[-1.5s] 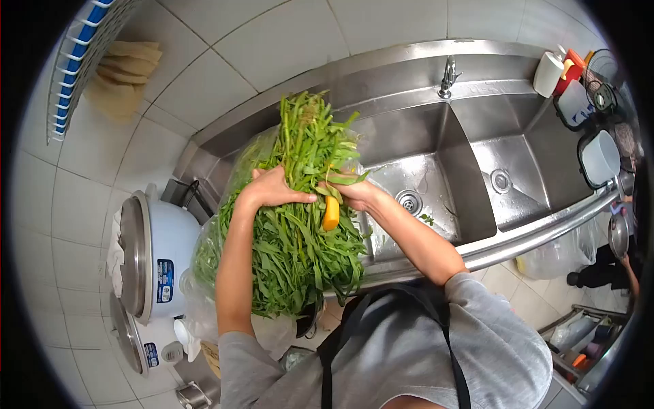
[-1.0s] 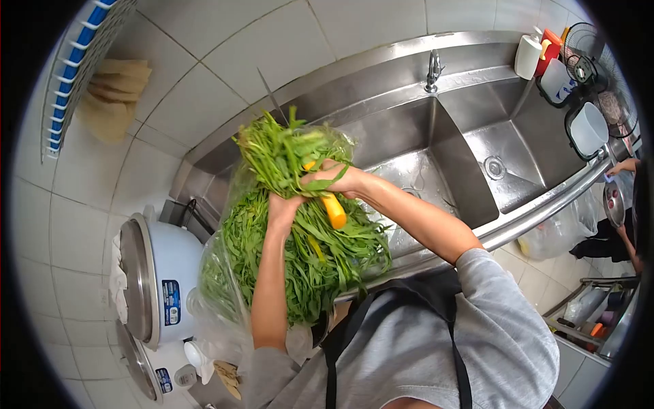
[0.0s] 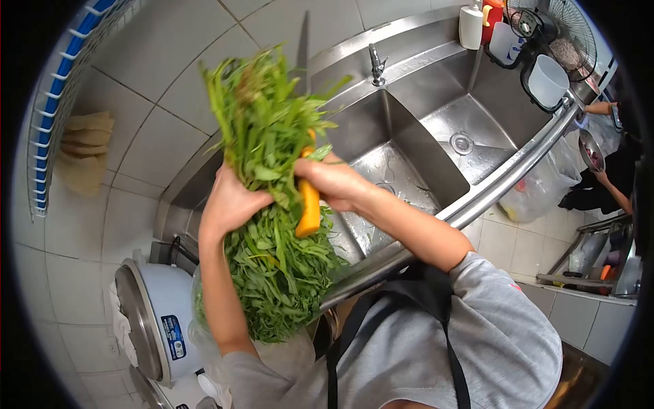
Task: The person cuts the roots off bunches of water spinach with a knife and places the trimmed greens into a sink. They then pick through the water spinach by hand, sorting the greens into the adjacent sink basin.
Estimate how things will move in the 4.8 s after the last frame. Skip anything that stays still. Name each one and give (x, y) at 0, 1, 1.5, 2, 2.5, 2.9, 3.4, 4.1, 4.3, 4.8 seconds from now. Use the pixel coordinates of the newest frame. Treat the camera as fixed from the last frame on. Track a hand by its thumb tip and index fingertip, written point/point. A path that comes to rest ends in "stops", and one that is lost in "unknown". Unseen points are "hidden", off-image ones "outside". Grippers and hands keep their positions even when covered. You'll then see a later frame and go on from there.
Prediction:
knife with yellow handle: (307, 128) (472, 106) (499, 123) (491, 130) (496, 139) (498, 135) (501, 134) (506, 147) (511, 141) (516, 125)
bunch of water spinach: (271, 169) (447, 137) (452, 177) (467, 168) (459, 183) (463, 183) (465, 182) (464, 185) stops
left hand: (278, 191)/(263, 153) (451, 126)/(448, 123) (485, 172)/(469, 174) (497, 150)/(478, 163) (494, 163)/(477, 170) (494, 164)/(477, 174) (499, 160)/(484, 169) (499, 162)/(484, 169) (500, 162)/(486, 170) (493, 161)/(478, 166)
right hand: (289, 169)/(280, 164) (473, 122)/(471, 123) (513, 133)/(516, 132) (505, 125)/(505, 124) (506, 122)/(507, 130) (507, 116)/(509, 125) (506, 117)/(512, 124) (509, 133)/(516, 137) (516, 126)/(520, 129) (524, 110)/(524, 110)

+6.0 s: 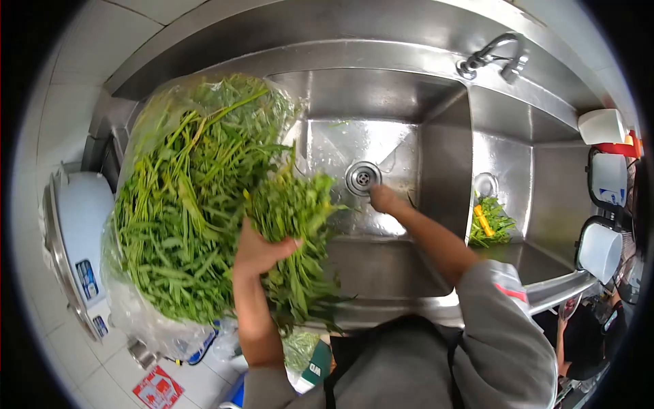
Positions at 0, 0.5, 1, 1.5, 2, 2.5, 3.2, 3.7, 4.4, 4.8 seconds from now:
knife with yellow handle: (479, 213) (479, 213) (479, 213) (479, 213) (479, 213) (479, 213) (486, 201) (474, 195) (532, 227) (535, 271)
bunch of water spinach: (293, 237) (307, 261) (306, 256) (301, 248) (334, 211) (341, 164) (334, 165) stops
left hand: (297, 237)/(269, 207) (306, 228)/(300, 207) (307, 221)/(302, 204) (309, 225)/(308, 206) (351, 190)/(347, 175) (378, 128)/(368, 127) (364, 157)/(339, 142) (229, 223)/(227, 209) (171, 179)/(143, 160) (185, 187)/(132, 161)
right hand: (371, 201)/(372, 197) (333, 135)/(331, 126) (346, 197)/(344, 193) (398, 219)/(402, 213) (387, 268)/(387, 264) (499, 272)/(503, 256) (486, 237)/(481, 229) (485, 230)/(491, 214) (530, 260)/(536, 260) (524, 288)/(531, 284)

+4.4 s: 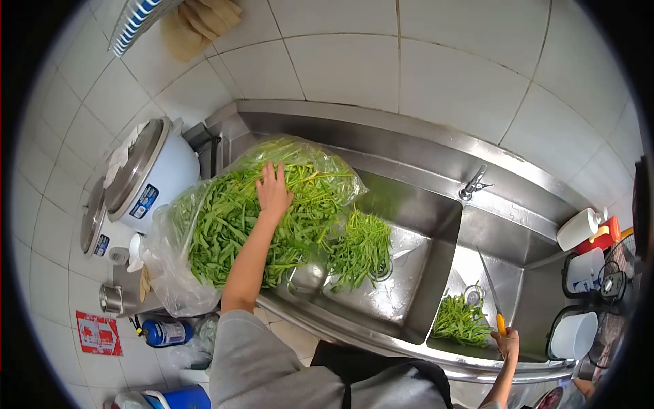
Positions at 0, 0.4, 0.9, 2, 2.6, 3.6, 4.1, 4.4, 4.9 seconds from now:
knife with yellow handle: (497, 305) (495, 332) (500, 331) (503, 327) (503, 330) (510, 335) (518, 330) (521, 317) (533, 330)
bunch of water spinach: (281, 204) (281, 204) (281, 204) (277, 217) (281, 218) (333, 279) (396, 281) (470, 295) (468, 322)
left hand: (285, 186)/(280, 166) (287, 196)/(271, 162) (261, 177)/(255, 156) (281, 228)/(268, 191) (277, 237)/(273, 198) (329, 286)/(321, 260) (394, 292)/(389, 251) (481, 301)/(469, 274) (475, 323)/(470, 312)
right hand: (495, 334)/(501, 336) (486, 350)/(493, 350) (490, 347)/(497, 346) (492, 342)/(496, 341) (493, 346)/(495, 344) (501, 351)/(502, 349) (512, 347)/(511, 347) (517, 336)/(511, 338) (527, 340)/(522, 348)

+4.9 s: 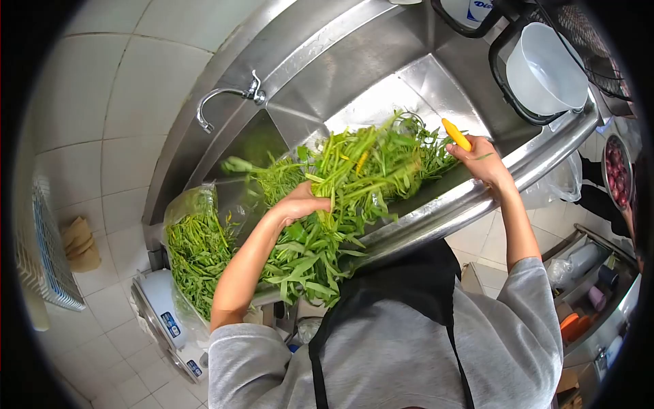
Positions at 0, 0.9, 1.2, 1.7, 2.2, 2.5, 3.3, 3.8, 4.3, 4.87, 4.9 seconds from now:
knife with yellow handle: (448, 126) (361, 142) (355, 156) (343, 154) (357, 144) (391, 122) (402, 163) (384, 191) (398, 203) (405, 190) (405, 190)
bunch of water spinach: (342, 199) (348, 216) (346, 219) (348, 222) (355, 223) (363, 210) (351, 228) (344, 235) stops
left hand: (332, 204)/(331, 190) (358, 237)/(358, 208) (358, 239)/(356, 210) (361, 229)/(339, 180) (359, 241)/(342, 194) (372, 225)/(351, 194) (381, 220)/(362, 221) (382, 219)/(364, 206) (379, 220)/(363, 203) (377, 228)/(363, 199) (377, 228)/(363, 199)
right hand: (448, 147)/(462, 155) (367, 164)/(373, 165) (355, 172)/(360, 177) (356, 184)/(357, 181) (367, 173)/(369, 170) (410, 145)/(420, 138) (413, 147)/(413, 148) (387, 186)/(397, 188) (402, 199)/(408, 197) (415, 186)/(418, 182) (415, 185)/(419, 181)

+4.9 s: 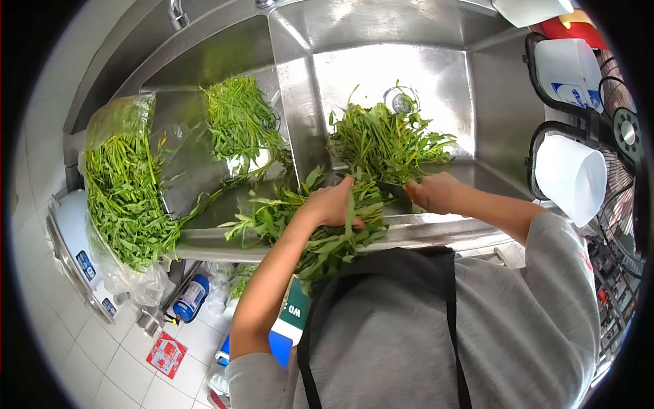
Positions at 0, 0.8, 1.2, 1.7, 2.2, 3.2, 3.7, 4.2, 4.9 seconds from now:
knife with yellow handle: (399, 190) (480, 130) (479, 62) outside outside stops
bunch of water spinach: (317, 220) (312, 200) (283, 188) (221, 206) (221, 215) (188, 184) (185, 167) (226, 120) (243, 113)
long leafy water spinach stalk: hidden hidden hidden hidden (278, 156) (278, 156) (278, 156) (278, 156) (278, 176)
short water spinach stem piece: hidden hidden hidden hidden (406, 163) (418, 108) hidden hidden hidden
left hand: (359, 226)/(349, 180) (330, 189)/(296, 144) (286, 173)/(259, 144) (197, 199)/(188, 184) (193, 203)/(191, 196) (152, 192)/(158, 187) (154, 170)/(141, 162) (197, 99)/(185, 85) (262, 183)/(263, 176)
right hand: (416, 195)/(418, 189) (505, 149)/(498, 132) (505, 109)/(504, 77) (451, 3)/outside (415, 162)/(412, 153) (433, 116)/(430, 115) (430, 138)/(437, 125) (246, 141)/(245, 136) (301, 165)/(303, 164)

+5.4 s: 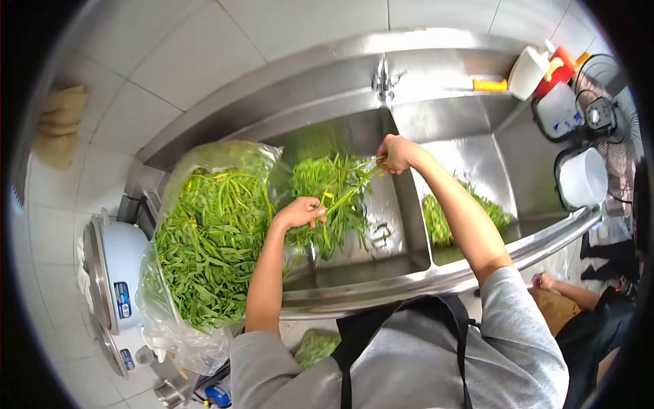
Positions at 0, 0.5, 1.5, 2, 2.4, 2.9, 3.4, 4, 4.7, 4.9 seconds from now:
long leafy water spinach stalk: (345, 194) (374, 148) (321, 187) (330, 186) (337, 170) (342, 174) (352, 166) (351, 165) (458, 197) (458, 197)
left hand: (325, 212)/(321, 214) (359, 195)/(366, 188) (312, 200)/(340, 189) (323, 186)/(339, 179) (318, 197)/(326, 184) (328, 207)/(324, 194) (292, 167)/(300, 175) (341, 186)/(341, 192) (321, 202)/(326, 198) (313, 188)/(308, 174)
right hand: (386, 167)/(384, 165) (443, 85)/(433, 89) (354, 173)/(341, 164) (345, 180)/(306, 170) (361, 174)/(349, 165) (367, 173)/(369, 169) (368, 179)/(371, 173) (365, 191)/(372, 184) (473, 202)/(478, 187) (478, 212)/(483, 197)

